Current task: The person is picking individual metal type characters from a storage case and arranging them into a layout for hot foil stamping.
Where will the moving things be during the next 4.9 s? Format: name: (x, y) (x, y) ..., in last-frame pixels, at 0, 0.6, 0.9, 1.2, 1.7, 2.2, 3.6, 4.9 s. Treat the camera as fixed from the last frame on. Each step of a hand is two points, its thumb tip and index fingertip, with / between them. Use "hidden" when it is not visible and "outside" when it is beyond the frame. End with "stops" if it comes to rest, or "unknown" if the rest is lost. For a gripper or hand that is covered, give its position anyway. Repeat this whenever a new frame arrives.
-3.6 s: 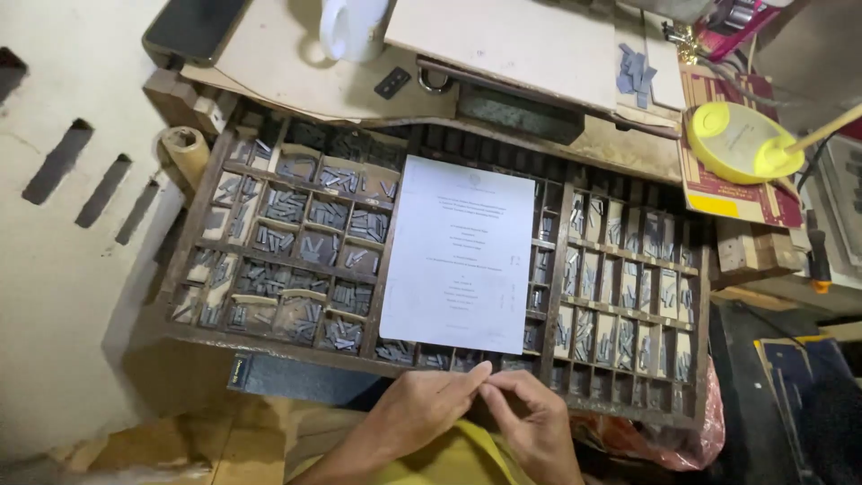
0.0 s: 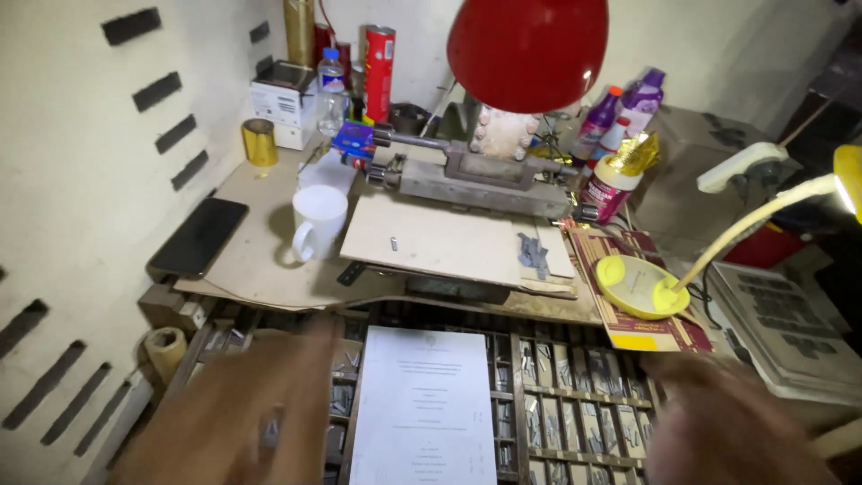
beige rectangular board: (434, 240) (445, 241) (446, 243) (446, 243) (446, 243) (446, 243) (435, 267) (444, 266)
thin stack of metal type: (393, 244) (393, 244) (393, 244) (393, 244) (375, 243) hidden (393, 260) (393, 260)
left hand: (325, 313)/(336, 275) (353, 285)/(355, 239) (363, 286)/(357, 239) (367, 287)/(366, 242) (364, 284)/(371, 249) (368, 268)/(372, 249) (355, 309)/(343, 277) (356, 297)/(349, 276)
right hand: (663, 367)/(636, 342) (520, 303)/(527, 284) (519, 288)/(526, 275) (409, 256)/(419, 249) (383, 252)/(390, 244) (387, 245)/(392, 244) (518, 270)/(512, 275) (517, 321)/(531, 312)

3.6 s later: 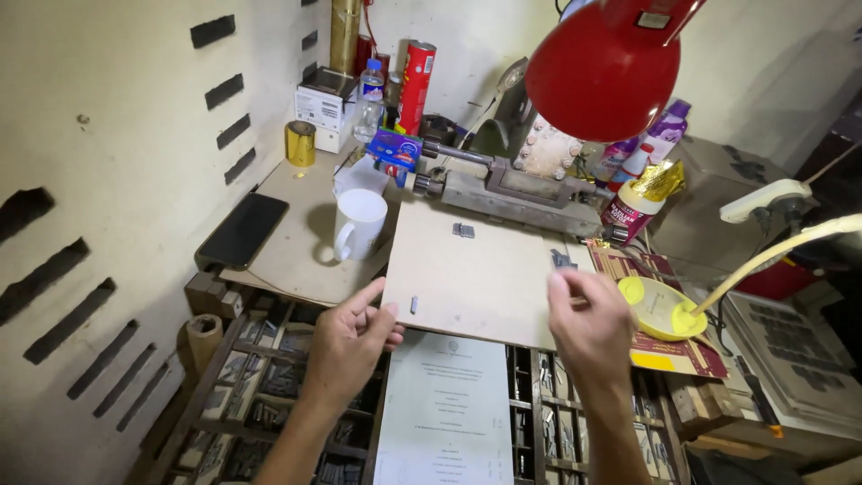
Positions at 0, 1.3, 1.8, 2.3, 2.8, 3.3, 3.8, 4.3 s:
beige rectangular board: (474, 273) (479, 271) (479, 255) stops
square block of set metal type: (463, 230) (463, 230) (463, 230) (476, 243) stops
left hand: (397, 308)/(383, 277) (397, 297)/(387, 276) (408, 260)/(396, 239) (464, 249)/(455, 252) (466, 241)/(456, 243) (353, 441)/(340, 453) outside outside/(187, 473)
right hand: (551, 282)/(544, 286) (545, 331)/(558, 323) (523, 293)/(521, 287) (478, 253)/(483, 242) (492, 248)/(494, 232) (534, 476)/(528, 476) outside/(520, 481) unknown

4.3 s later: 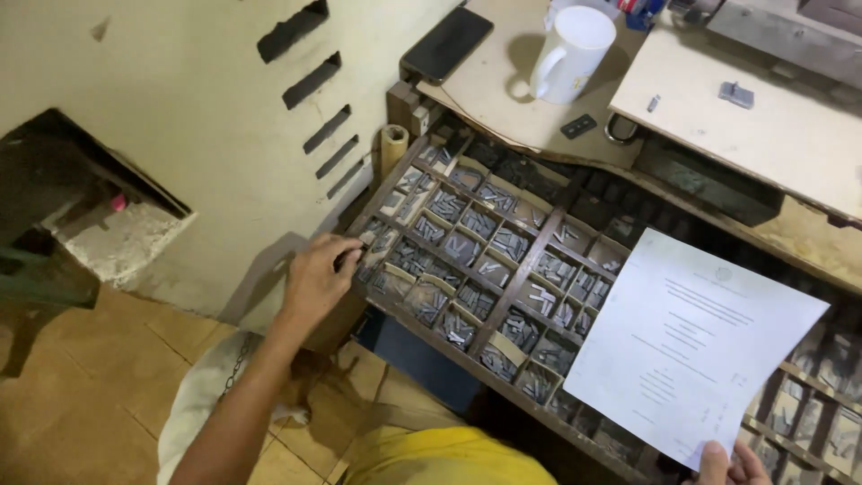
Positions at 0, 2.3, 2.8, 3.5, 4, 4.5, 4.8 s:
small row of metal type characters: hidden hidden hidden (619, 429) (608, 425) (575, 406) (573, 398)
left hand: (354, 256)/(361, 246) (342, 254)/(350, 242) (369, 266)/(374, 262) (371, 268)/(371, 260) (366, 261)/(371, 262) (512, 366)/(523, 355) (531, 374)/(543, 352)

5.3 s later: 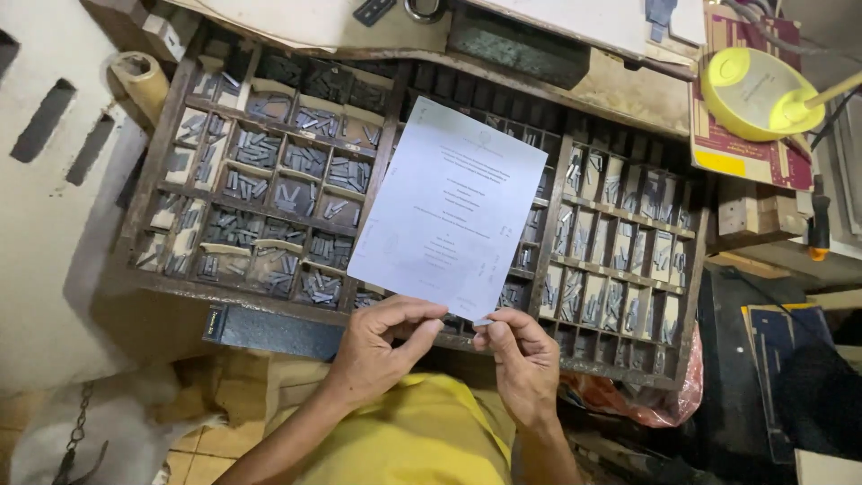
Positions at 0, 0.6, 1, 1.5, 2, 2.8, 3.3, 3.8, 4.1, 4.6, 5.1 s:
small row of metal type characters: (482, 322) (467, 324) (463, 319) (457, 313) (456, 316) (508, 335) hidden hidden hidden hidden hidden
single metal type character: hidden hidden hidden hidden hidden hidden hidden hidden (673, 196) (539, 305) (539, 318)
left hand: (436, 324)/(447, 314) (447, 335)/(466, 321) (438, 310)/(456, 298) (455, 323)/(456, 292) (456, 330)/(453, 294) (495, 340)/(510, 324) (462, 317)/(475, 302) (452, 312)/(467, 305) (452, 320)/(468, 310) (464, 328)/(476, 319) (501, 307)/(508, 296)
right hand: (496, 329)/(488, 317) (474, 329)/(464, 334) (544, 306)/(535, 295) (559, 290)/(555, 285) (552, 320)/(541, 300) (518, 333)/(510, 327) (637, 242)/(636, 258) (664, 205)/(657, 189) (675, 194)/(672, 187) (549, 310)/(545, 299) (552, 322)/(547, 312)

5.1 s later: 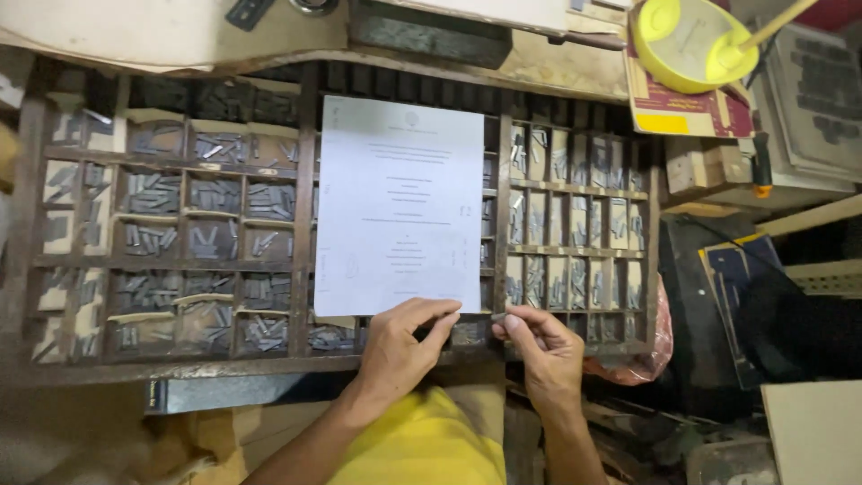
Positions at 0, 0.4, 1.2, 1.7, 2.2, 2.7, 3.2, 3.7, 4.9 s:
left hand: (455, 318)/(461, 304) (466, 342)/(470, 316) (403, 364)/(416, 349) (415, 353)/(418, 346) (379, 416)/(382, 405) (350, 439)/(350, 421) (345, 446)/(342, 438) (355, 460)/(354, 451) (347, 460)/(349, 458)
right hand: (512, 319)/(506, 308) (505, 329)/(498, 321) (489, 365)/(484, 364) (554, 343)/(551, 337) (341, 330)/(336, 320) (288, 338)/(282, 327) (256, 321)/(257, 312) (281, 350)/(279, 336) (257, 321)/(270, 321)

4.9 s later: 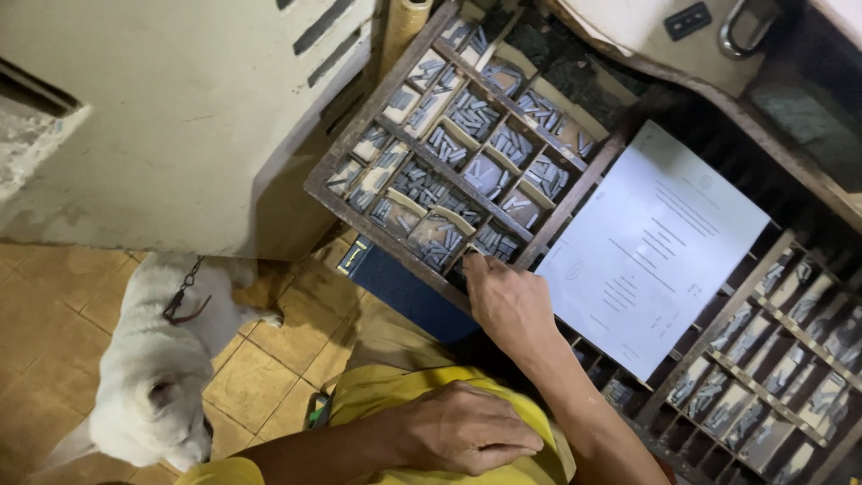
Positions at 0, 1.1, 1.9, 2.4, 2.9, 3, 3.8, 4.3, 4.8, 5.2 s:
small row of metal type characters: hidden (556, 349) (554, 352) (567, 364) (574, 363) (576, 364) (591, 368) (589, 369) (605, 378) (591, 385)
single metal type character: (470, 252) (574, 339) (579, 339) (614, 346) (621, 360) (620, 360) hidden hidden hidden hidden
left hand: (531, 444)/(538, 445) (542, 361)/(568, 327) (561, 394)/(568, 325) (557, 369)/(576, 325) (563, 370)/(584, 343) (566, 369)/(586, 342) (583, 374)/(602, 341) (585, 376)/(603, 340) (593, 382)/(604, 368) (607, 368)/(606, 356)
right hand: (475, 270)/(481, 276) (570, 346)/(567, 334) (579, 350)/(581, 338) (629, 356)/(597, 347) (633, 368)/(624, 370) (633, 369)/(622, 371) (609, 384)/(585, 368) (603, 388)/(593, 372) (611, 392)/(598, 378) (588, 397)/(605, 365)

